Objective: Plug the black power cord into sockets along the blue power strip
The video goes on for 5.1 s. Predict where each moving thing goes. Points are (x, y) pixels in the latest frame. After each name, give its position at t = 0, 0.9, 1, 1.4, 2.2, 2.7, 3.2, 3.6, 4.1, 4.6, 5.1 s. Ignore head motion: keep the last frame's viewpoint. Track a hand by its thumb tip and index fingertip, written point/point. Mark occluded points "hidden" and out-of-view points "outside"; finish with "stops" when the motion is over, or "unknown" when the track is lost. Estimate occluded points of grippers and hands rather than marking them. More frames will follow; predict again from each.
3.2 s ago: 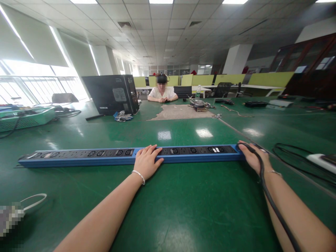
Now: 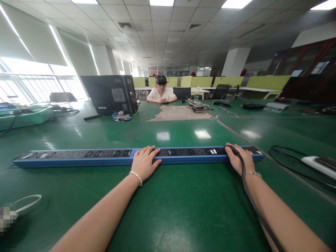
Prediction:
black power cord with plug: (244, 182) (253, 182) (246, 181) (222, 182) (211, 185) (213, 182) (218, 174) (216, 179) (221, 183) (215, 186) (215, 184)
right hand: (228, 148)/(226, 145) (240, 143)/(238, 139) (232, 143)/(228, 139) (204, 146)/(201, 145) (199, 150)/(201, 145) (200, 150)/(202, 145) (202, 150)/(202, 147) (200, 149)/(201, 144) (207, 146)/(204, 143) (201, 147)/(202, 147) (204, 150)/(206, 148)

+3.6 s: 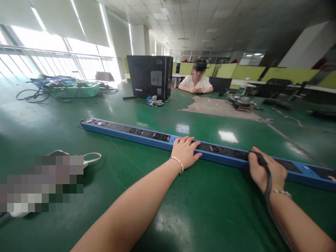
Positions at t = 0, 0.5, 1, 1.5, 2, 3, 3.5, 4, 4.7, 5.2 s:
black power cord with plug: (268, 195) (279, 202) (267, 202) (268, 201) (265, 202) (247, 194) (211, 184) (209, 183) (209, 180) (218, 182)
right hand: (253, 155)/(252, 149) (266, 154)/(258, 149) (257, 153)/(254, 153) (260, 158)/(259, 155) (255, 158)/(256, 154) (229, 145)/(223, 144) (205, 140)/(204, 139) (204, 140)/(204, 138) (205, 138)/(204, 139) (208, 137)/(204, 146)

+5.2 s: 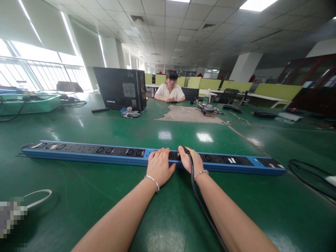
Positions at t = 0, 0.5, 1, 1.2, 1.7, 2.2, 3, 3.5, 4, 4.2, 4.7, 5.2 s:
black power cord with plug: (194, 190) (187, 189) (186, 189) (188, 188) (205, 189) (196, 191) (182, 191) (179, 193) (178, 195) stops
left hand: (173, 164)/(171, 151) (173, 164)/(172, 152) (173, 163)/(172, 152) (173, 163)/(172, 152) (174, 163)/(172, 152) (174, 164)/(172, 153) (172, 164)/(172, 153) (173, 163)/(172, 152) (176, 164)/(184, 153) (176, 162)/(185, 153) (177, 162)/(184, 154) (180, 161)/(184, 154)
right hand: (181, 146)/(179, 155) (179, 148)/(178, 152) (179, 147)/(178, 149) (180, 147)/(178, 152) (184, 142)/(180, 154) (181, 145)/(179, 156) (177, 149)/(178, 151) (177, 152)/(180, 148) (182, 163)/(179, 149) stops

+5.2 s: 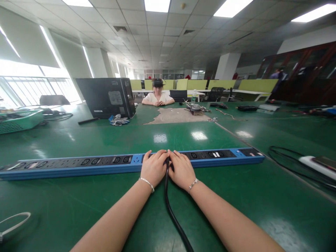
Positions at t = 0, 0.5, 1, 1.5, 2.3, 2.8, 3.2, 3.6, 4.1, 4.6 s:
black power cord with plug: (166, 197) (166, 195) (165, 195) (165, 194) (114, 191) (120, 195) (124, 197) stops
left hand: (167, 162)/(170, 155) (165, 160)/(170, 153) (165, 161)/(170, 153) (165, 161)/(170, 154) (135, 152)/(136, 147) (137, 157)/(138, 153) (139, 161)/(139, 157) (139, 161)/(140, 157) (140, 160)/(140, 153) (139, 161)/(139, 154)

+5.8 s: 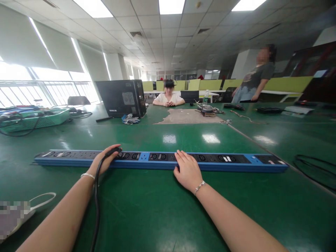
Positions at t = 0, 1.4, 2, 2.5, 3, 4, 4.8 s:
black power cord with plug: (97, 189) (97, 193) (100, 193) (101, 195) (98, 191) (129, 196) (129, 194)
left hand: (118, 151)/(119, 145) (118, 157)/(120, 150) (118, 158)/(119, 150) (118, 156)/(119, 149) (117, 151)/(117, 144) (146, 159)/(147, 150) (146, 157)/(146, 150)

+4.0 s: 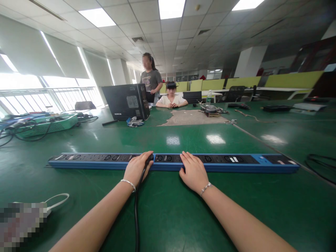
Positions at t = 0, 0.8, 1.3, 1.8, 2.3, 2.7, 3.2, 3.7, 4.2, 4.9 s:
black power cord with plug: (136, 197) (136, 195) (134, 192) (148, 190) (162, 192) (167, 192) (167, 194) (167, 196) (167, 196) (168, 193)
left hand: (151, 161)/(153, 152) (152, 159)/(151, 152) (148, 155)/(147, 149) (165, 155)/(167, 148) (177, 157)/(178, 151) (177, 160)/(178, 152) (176, 162)/(179, 154) (173, 163)/(175, 154) stops
right hand: (183, 168)/(180, 155) (183, 167)/(180, 155) (183, 167)/(180, 155) (186, 167)/(181, 154) (189, 166)/(183, 153) (184, 167)/(177, 151) (182, 168)/(174, 154) (180, 169)/(172, 158) (177, 165)/(171, 158) (179, 160)/(173, 155)

